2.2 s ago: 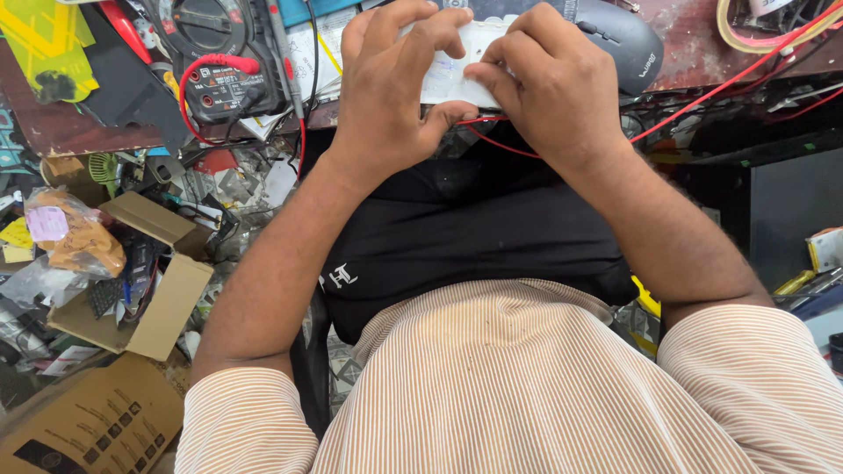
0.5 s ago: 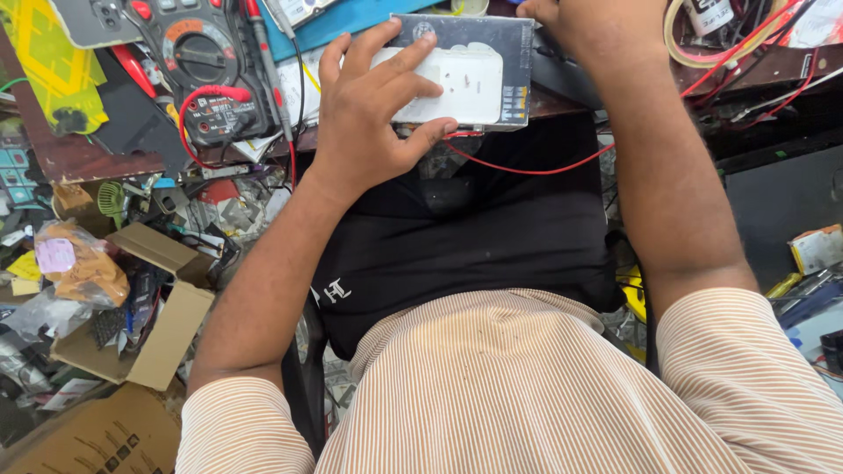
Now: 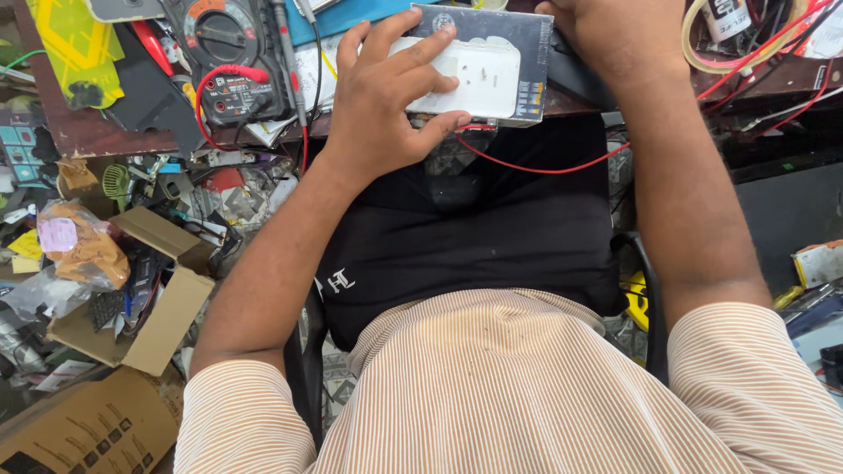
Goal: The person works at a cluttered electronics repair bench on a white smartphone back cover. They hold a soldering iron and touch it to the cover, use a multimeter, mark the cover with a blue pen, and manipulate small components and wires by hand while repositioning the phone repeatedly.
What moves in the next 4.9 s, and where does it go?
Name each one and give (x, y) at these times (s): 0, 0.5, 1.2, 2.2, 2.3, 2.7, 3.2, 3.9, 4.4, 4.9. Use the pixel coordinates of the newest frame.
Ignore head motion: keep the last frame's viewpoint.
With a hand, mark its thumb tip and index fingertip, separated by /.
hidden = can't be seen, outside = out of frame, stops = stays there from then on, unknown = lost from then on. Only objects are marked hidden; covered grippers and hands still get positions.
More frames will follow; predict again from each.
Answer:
white phone back cover: (454, 76) (459, 75) (459, 77) (462, 78) (462, 78) (464, 76) stops
blue precision screwdriver: hidden hidden (524, 64) (510, 67) (509, 68) (514, 52) (511, 49) (524, 23) (539, 32) (535, 40)
left hand: (463, 120)/(446, 91) (466, 119)/(449, 90) (463, 120)/(452, 90) (473, 126)/(454, 92) (473, 120)/(458, 92) (472, 90)/(470, 75) (471, 82)/(469, 76) (478, 78)/(470, 76) (475, 81)/(470, 74) (481, 79)/(470, 74)

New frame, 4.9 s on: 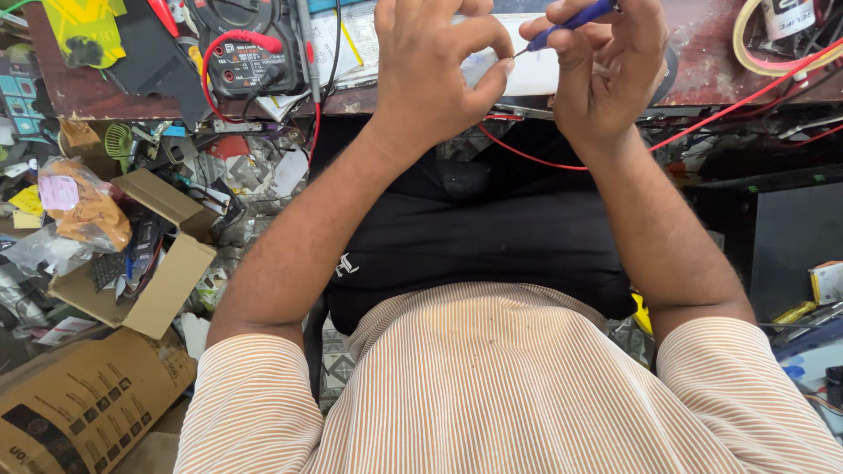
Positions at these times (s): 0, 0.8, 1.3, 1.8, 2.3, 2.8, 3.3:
blue precision screwdriver: (570, 24) (568, 26) (579, 28) (564, 36) (572, 27) (573, 34) (556, 37)
right hand: (555, 32)/outside (540, 43)/outside (543, 47)/outside (523, 51)/(587, 5) (522, 48)/outside (525, 50)/(596, 10) (517, 51)/(569, 13)

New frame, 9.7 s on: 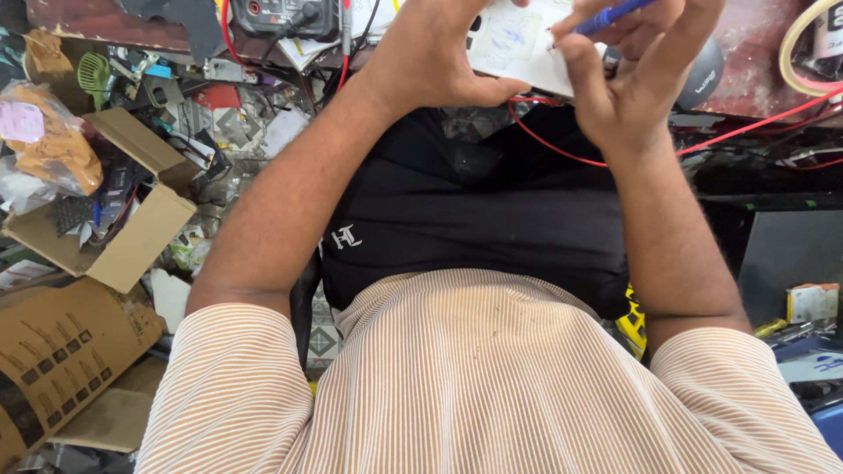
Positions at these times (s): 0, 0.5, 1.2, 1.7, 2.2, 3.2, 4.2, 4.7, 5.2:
blue precision screwdriver: (611, 16) (627, 15) (620, 5) (623, 6) outside (612, 11) (609, 20) (606, 10) (617, 17)
right hand: (570, 37)/outside (580, 36)/outside (572, 27)/outside (576, 27)/outside (574, 23)/outside (560, 38)/outside (554, 40)/outside (549, 40)/outside (561, 36)/outside

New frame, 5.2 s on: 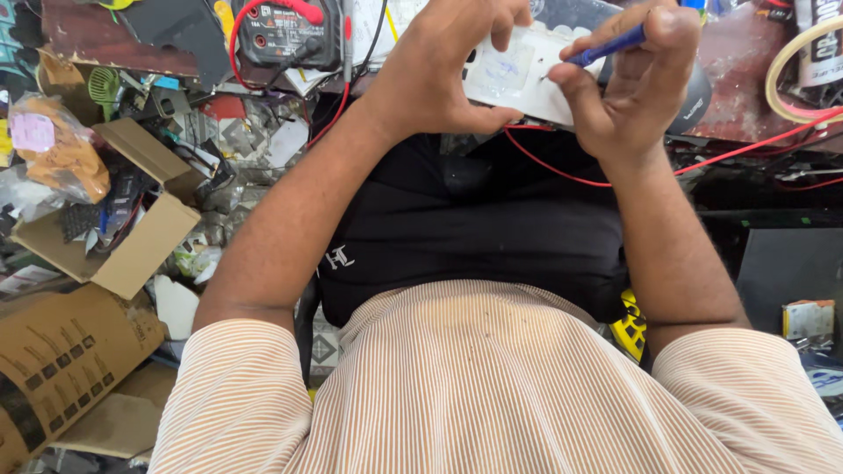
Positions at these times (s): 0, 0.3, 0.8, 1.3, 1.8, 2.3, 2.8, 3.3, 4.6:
blue precision screwdriver: (609, 47) (597, 42) (601, 43) (594, 52) (595, 53) (601, 45) (590, 45) (604, 39) (589, 47)
right hand: (557, 63)/(648, 13) (542, 65)/(634, 9) (546, 60)/(642, 2) (549, 65)/(638, 12) (541, 67)/(639, 13) (548, 68)/(638, 10) (542, 72)/(627, 11) (559, 61)/(644, 3) (578, 41)/outside

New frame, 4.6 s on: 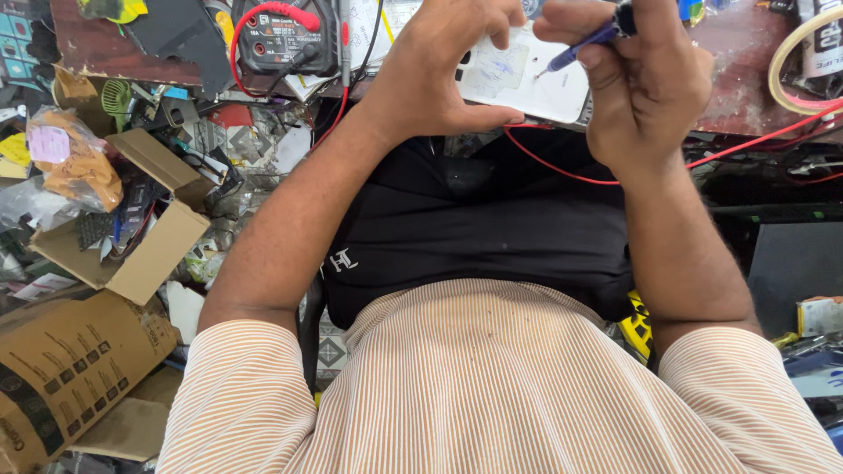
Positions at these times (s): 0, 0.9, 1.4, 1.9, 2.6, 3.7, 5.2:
white phone back cover: (523, 74) (525, 74) (525, 74) (524, 73) (516, 68) (512, 61) (525, 31)
blue precision screwdriver: (585, 45) (578, 60) (586, 51) (575, 49) outside hidden outside
left hand: (510, 115)/(489, 48) (509, 112)/(488, 50) (507, 111)/(488, 49) (510, 113)/(491, 47) (506, 116)/(483, 42) (511, 105)/(490, 35) (516, 77)/(486, 1)
right hand: (574, 39)/outside (579, 37)/(623, 0) (583, 41)/(626, 20) (591, 37)/outside (702, 12)/outside (580, 40)/(590, 40) (649, 11)/outside

